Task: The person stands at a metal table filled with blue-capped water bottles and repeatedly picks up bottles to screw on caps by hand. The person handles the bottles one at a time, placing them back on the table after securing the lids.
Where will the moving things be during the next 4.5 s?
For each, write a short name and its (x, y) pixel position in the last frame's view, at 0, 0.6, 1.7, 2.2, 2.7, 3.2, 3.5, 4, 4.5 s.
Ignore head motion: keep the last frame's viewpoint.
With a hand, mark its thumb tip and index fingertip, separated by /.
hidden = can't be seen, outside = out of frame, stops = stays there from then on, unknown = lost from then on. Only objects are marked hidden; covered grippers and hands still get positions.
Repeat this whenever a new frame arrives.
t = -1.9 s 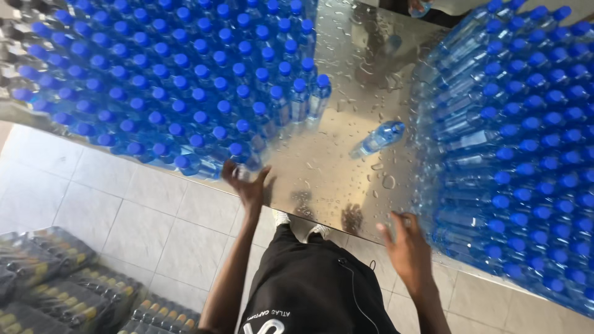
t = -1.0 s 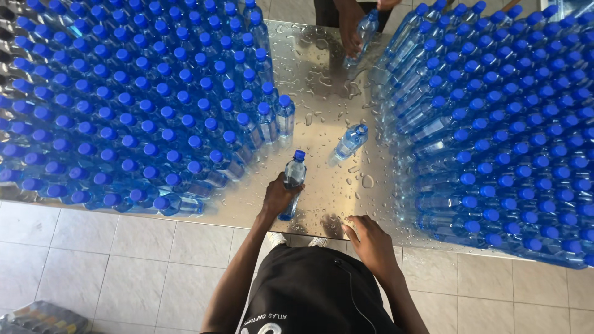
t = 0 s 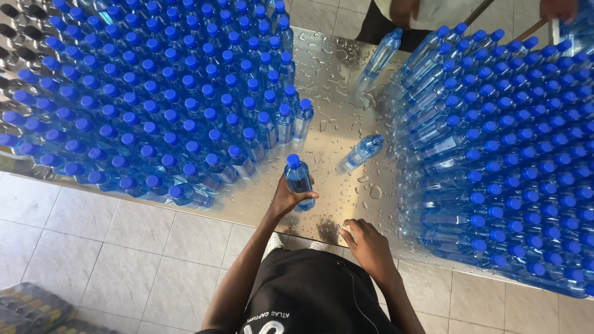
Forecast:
blue-capped water bottle: (299, 183) (320, 196) (347, 224) (391, 191) hidden hidden hidden hidden hidden
blue-capped water bottle: (241, 163) (241, 163) (241, 163) (241, 163) (241, 163) (241, 163) (249, 176) (306, 201) (306, 201)
left hand: (318, 194)/(309, 177) (326, 212)/(326, 183) (358, 235)/(358, 217) (400, 208)/(397, 175) (286, 225)/(280, 212) (255, 182)/(233, 171) (261, 195)/(235, 179) (319, 210)/(306, 198) (315, 211)/(304, 200)
right hand: (341, 232)/(346, 227) (334, 202)/(340, 184) (382, 221)/(382, 234) (411, 188)/(415, 179) (407, 156)/(414, 144) (238, 172)/(239, 139) (243, 179)/(254, 161) (327, 186)/(338, 170) (338, 186)/(336, 179)

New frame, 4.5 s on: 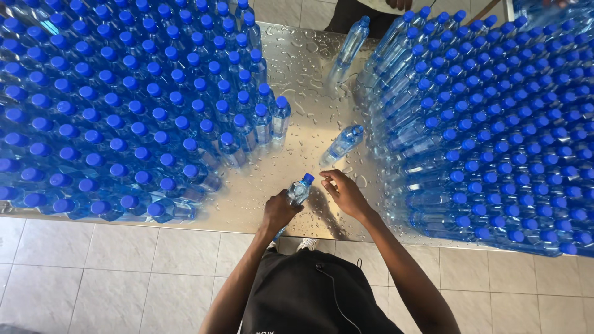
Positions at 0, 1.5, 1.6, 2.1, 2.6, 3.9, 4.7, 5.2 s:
blue-capped water bottle: (293, 199) (331, 222) (326, 209) (376, 187) hidden hidden hidden hidden
blue-capped water bottle: (280, 118) (280, 118) (280, 118) (280, 118) (280, 118) (334, 205) (334, 238) (372, 205)
left hand: (304, 208)/(291, 199) (346, 238)/(352, 215) (337, 216)/(346, 200) (391, 207)/(380, 163) (286, 226)/(273, 203) (335, 221)/(342, 191) (359, 259)/(366, 227) (383, 220)/(391, 195)
right hand: (323, 181)/(321, 173) (373, 215)/(375, 221) (371, 196)/(374, 222) (393, 178)/(394, 172) (330, 156)/(333, 132) (342, 194)/(351, 196) (369, 242)/(368, 231) (394, 203)/(399, 198)

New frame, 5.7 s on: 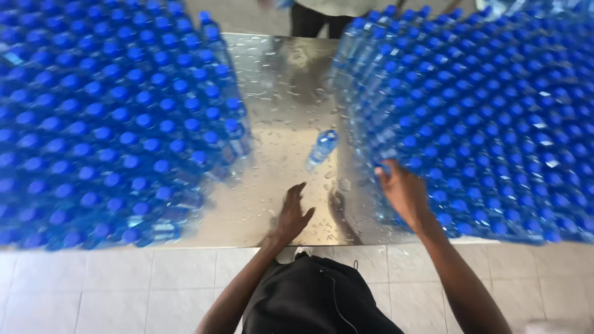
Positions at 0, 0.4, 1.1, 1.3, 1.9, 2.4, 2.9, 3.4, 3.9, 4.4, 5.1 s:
blue-capped water bottle: (238, 141) (238, 141) (272, 200) (287, 206) (309, 220) (317, 227) (314, 231) (366, 210) hidden hidden hidden
blue-capped water bottle: (222, 146) (222, 146) (222, 146) (222, 146) (222, 146) (222, 146) (222, 146) (222, 146) (222, 146) (228, 164) (274, 203)
left hand: (314, 210)/(306, 182) (259, 232)/(242, 212) (292, 209)/(279, 184) (296, 220)/(292, 193) (321, 233)/(324, 208) (330, 239)/(331, 215) (323, 240)/(330, 223) (375, 225)/(375, 198) (283, 227)/(274, 204) (247, 238)/(232, 222) (291, 216)/(276, 197)
right hand: (377, 172)/(383, 164) (231, 155)/(240, 128) (283, 203)/(273, 192) (295, 206)/(307, 201) (338, 205)/(356, 229) (349, 209)/(362, 234) (350, 215)/(358, 236) (379, 212)/(383, 201) (326, 186)/(327, 180) (229, 173)/(235, 147) (296, 191)/(289, 176)

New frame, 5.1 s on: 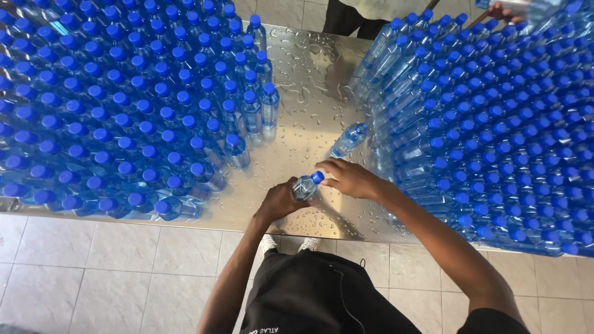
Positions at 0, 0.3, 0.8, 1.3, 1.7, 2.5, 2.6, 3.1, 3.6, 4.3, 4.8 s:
blue-capped water bottle: (303, 189) (295, 189) (294, 189) (306, 197) (304, 213) (359, 219) (369, 219) (430, 209) hidden hidden hidden
blue-capped water bottle: (238, 152) (238, 152) (238, 152) (238, 152) (238, 152) (238, 152) (238, 152) (238, 152) (238, 151) (294, 187) (306, 191)
left hand: (314, 205)/(300, 187) (302, 197)/(288, 189) (301, 199)/(288, 189) (315, 216)/(310, 188) (319, 229)/(322, 203) (359, 227)/(373, 214) (372, 227)/(382, 214) (379, 222)/(380, 195) (248, 220)/(238, 206) (303, 203)/(295, 181) (309, 204)/(298, 193)
right hand: (324, 181)/(317, 166) (335, 183)/(331, 171) (326, 183)/(322, 170) (321, 201)/(325, 185) (326, 208)/(334, 195) (387, 224)/(388, 245) (402, 224)/(400, 240) (432, 211)/(445, 199) (239, 168)/(242, 136) (306, 189)/(304, 172) (330, 177)/(327, 171)

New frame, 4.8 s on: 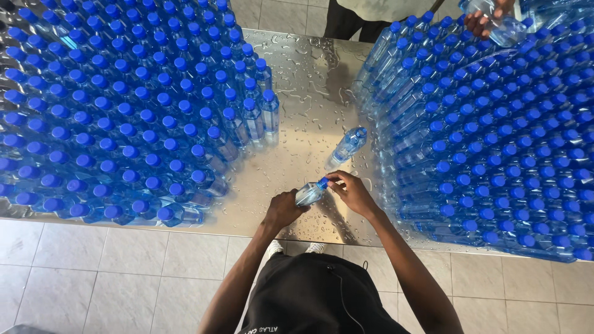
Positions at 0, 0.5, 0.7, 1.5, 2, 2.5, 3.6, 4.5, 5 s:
blue-capped water bottle: (306, 196) (307, 197) (310, 203) (302, 208) (299, 224) (321, 227) hidden hidden hidden
blue-capped water bottle: (270, 113) (270, 113) (270, 113) (270, 113) (270, 113) (270, 113) (270, 113) (280, 186) (293, 202)
left hand: (310, 209)/(298, 197) (314, 212)/(303, 193) (321, 217)/(311, 194) (301, 222)/(307, 197) (298, 239)/(304, 213) (327, 228)/(332, 224) (278, 228)/(271, 211) (296, 208)/(280, 164) (308, 217)/(313, 191)
right hand: (329, 181)/(326, 175) (326, 188)/(324, 177) (326, 197)/(331, 186) (339, 204)/(334, 198) (324, 224)/(335, 228) (352, 234)/(356, 251) (346, 201)/(353, 183) (296, 191)/(302, 167) (320, 194)/(332, 200)

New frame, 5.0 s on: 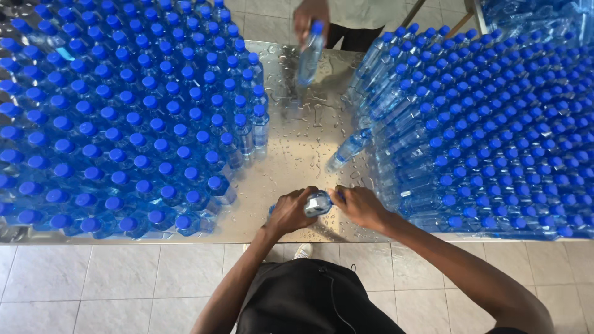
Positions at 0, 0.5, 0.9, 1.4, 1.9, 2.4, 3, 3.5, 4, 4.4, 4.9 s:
blue-capped water bottle: (305, 205) (320, 219) (351, 237) (383, 194) (398, 105) hidden hidden hidden hidden hidden hidden
blue-capped water bottle: (260, 127) (260, 127) (260, 127) (260, 127) (260, 127) (255, 131) (291, 205) (291, 206) (292, 209) (303, 216) (313, 231)
left hand: (317, 220)/(319, 193) (324, 225)/(337, 209) (345, 250)/(356, 231) (384, 212)/(370, 183) (309, 232)/(298, 211) (276, 235)/(267, 215) (303, 222)/(285, 184) (303, 214)/(289, 207) (306, 226)/(292, 203) (305, 233)/(304, 208) (312, 251)/(316, 225)
right hand: (330, 195)/(339, 201) (352, 212)/(357, 229) (373, 242)/(376, 242) (379, 187)/(384, 179) (393, 100)/(402, 93) (248, 145)/(258, 121) (308, 211)/(315, 187) (316, 180)/(310, 172) (312, 190)/(309, 183) (324, 210)/(327, 195) (339, 227)/(345, 218)

